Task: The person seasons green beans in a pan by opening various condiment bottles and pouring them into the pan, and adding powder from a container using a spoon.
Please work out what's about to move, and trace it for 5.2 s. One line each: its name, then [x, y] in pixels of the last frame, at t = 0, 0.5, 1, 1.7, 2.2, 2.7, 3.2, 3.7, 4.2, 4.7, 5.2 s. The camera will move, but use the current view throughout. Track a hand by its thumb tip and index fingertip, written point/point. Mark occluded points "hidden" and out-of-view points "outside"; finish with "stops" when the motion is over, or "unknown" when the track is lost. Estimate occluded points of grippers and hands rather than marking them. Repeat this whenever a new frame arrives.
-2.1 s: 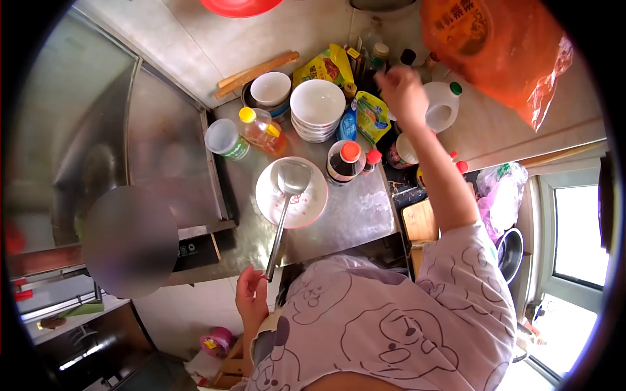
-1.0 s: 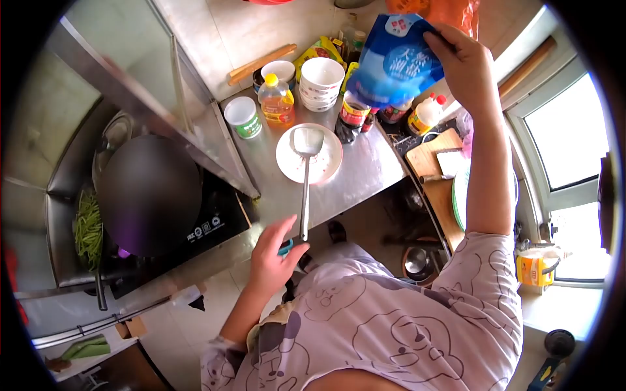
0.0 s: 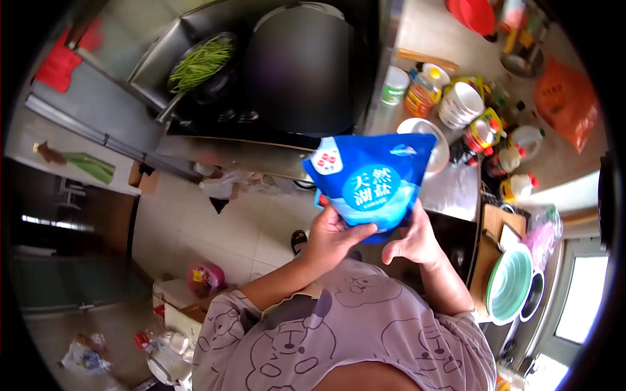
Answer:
blue salt pouch: [372, 184] [231, 144] [164, 49] [171, 35] [186, 31] [191, 73] [194, 120] [218, 148] [368, 177] [449, 113] [450, 113]
left hand: [372, 227]/[363, 196] [224, 190]/[223, 155] [199, 209]/[202, 206] [195, 212]/[198, 211] [197, 212]/[199, 210] [194, 180]/[197, 175] [186, 165]/[187, 150] [211, 180]/[211, 167] [289, 189]/[297, 159] [319, 198]/[321, 186] [331, 197]/[332, 187]
right hand: [380, 259]/[389, 182] [228, 187]/[247, 150] [167, 75]/[180, 52] [171, 49]/[184, 30] [184, 47]/[200, 28] [179, 102]/[204, 83] [182, 152]/[203, 129] [203, 170]/[226, 151] [382, 187]/[381, 187] [457, 120]/[458, 118] [448, 125]/[464, 125]

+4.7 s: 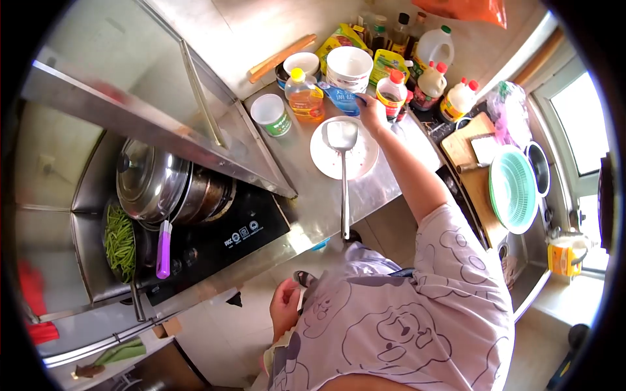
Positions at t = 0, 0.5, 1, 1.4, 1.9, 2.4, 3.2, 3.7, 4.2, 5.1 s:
soy sauce bottle with red flip cap: [390, 97] [390, 97] [388, 99] [402, 106] [296, 327] [225, 365] [134, 321] [110, 278] [110, 261] [110, 246]
left hand: [297, 291]/[290, 279] [305, 283]/[299, 271] [314, 278]/[308, 267] [306, 287]/[301, 275] [262, 352]/[256, 347] [199, 377]/[190, 378] [96, 324]/[94, 319] [80, 276]/[80, 274] [85, 262]/[84, 258] [86, 245]/[85, 243]
right hand: [355, 100]/[354, 96] [350, 111]/[364, 96] [370, 108]/[407, 94] [382, 113]/[415, 93] [307, 334]/[284, 303] [237, 372]/[207, 351] [141, 336]/[119, 303] [110, 301]/[100, 272] [108, 284]/[99, 257] [106, 272]/[99, 244]

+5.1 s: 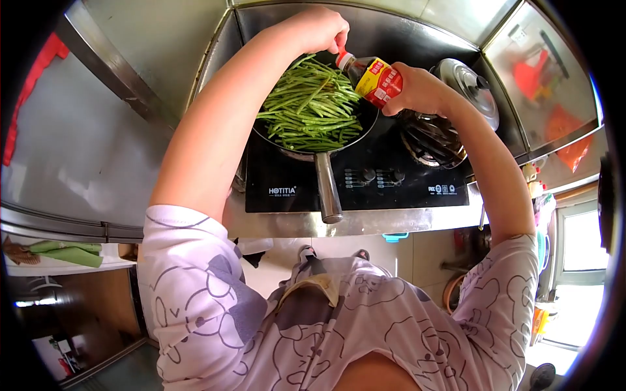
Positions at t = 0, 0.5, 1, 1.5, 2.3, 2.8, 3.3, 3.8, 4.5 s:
soy sauce bottle with red flip cap: [391, 95] [364, 104] [373, 101] [399, 94] [361, 67] [353, 61] [358, 63] [401, 89] [412, 125]
left hand: [332, 48]/[336, 46] [295, 65]/[298, 60] [312, 60]/[315, 53] [348, 48]/[351, 44] [309, 32]/[313, 27] [300, 28]/[302, 24] [306, 28]/[309, 25] [354, 42]/[358, 39] [362, 75]/[366, 70]
right hand: [389, 112]/[392, 77] [364, 124]/[363, 87] [372, 119]/[374, 83] [396, 111]/[400, 80] [358, 81]/[363, 59] [349, 74]/[354, 53] [355, 77]/[360, 58] [396, 103]/[403, 78] [408, 144]/[415, 112]

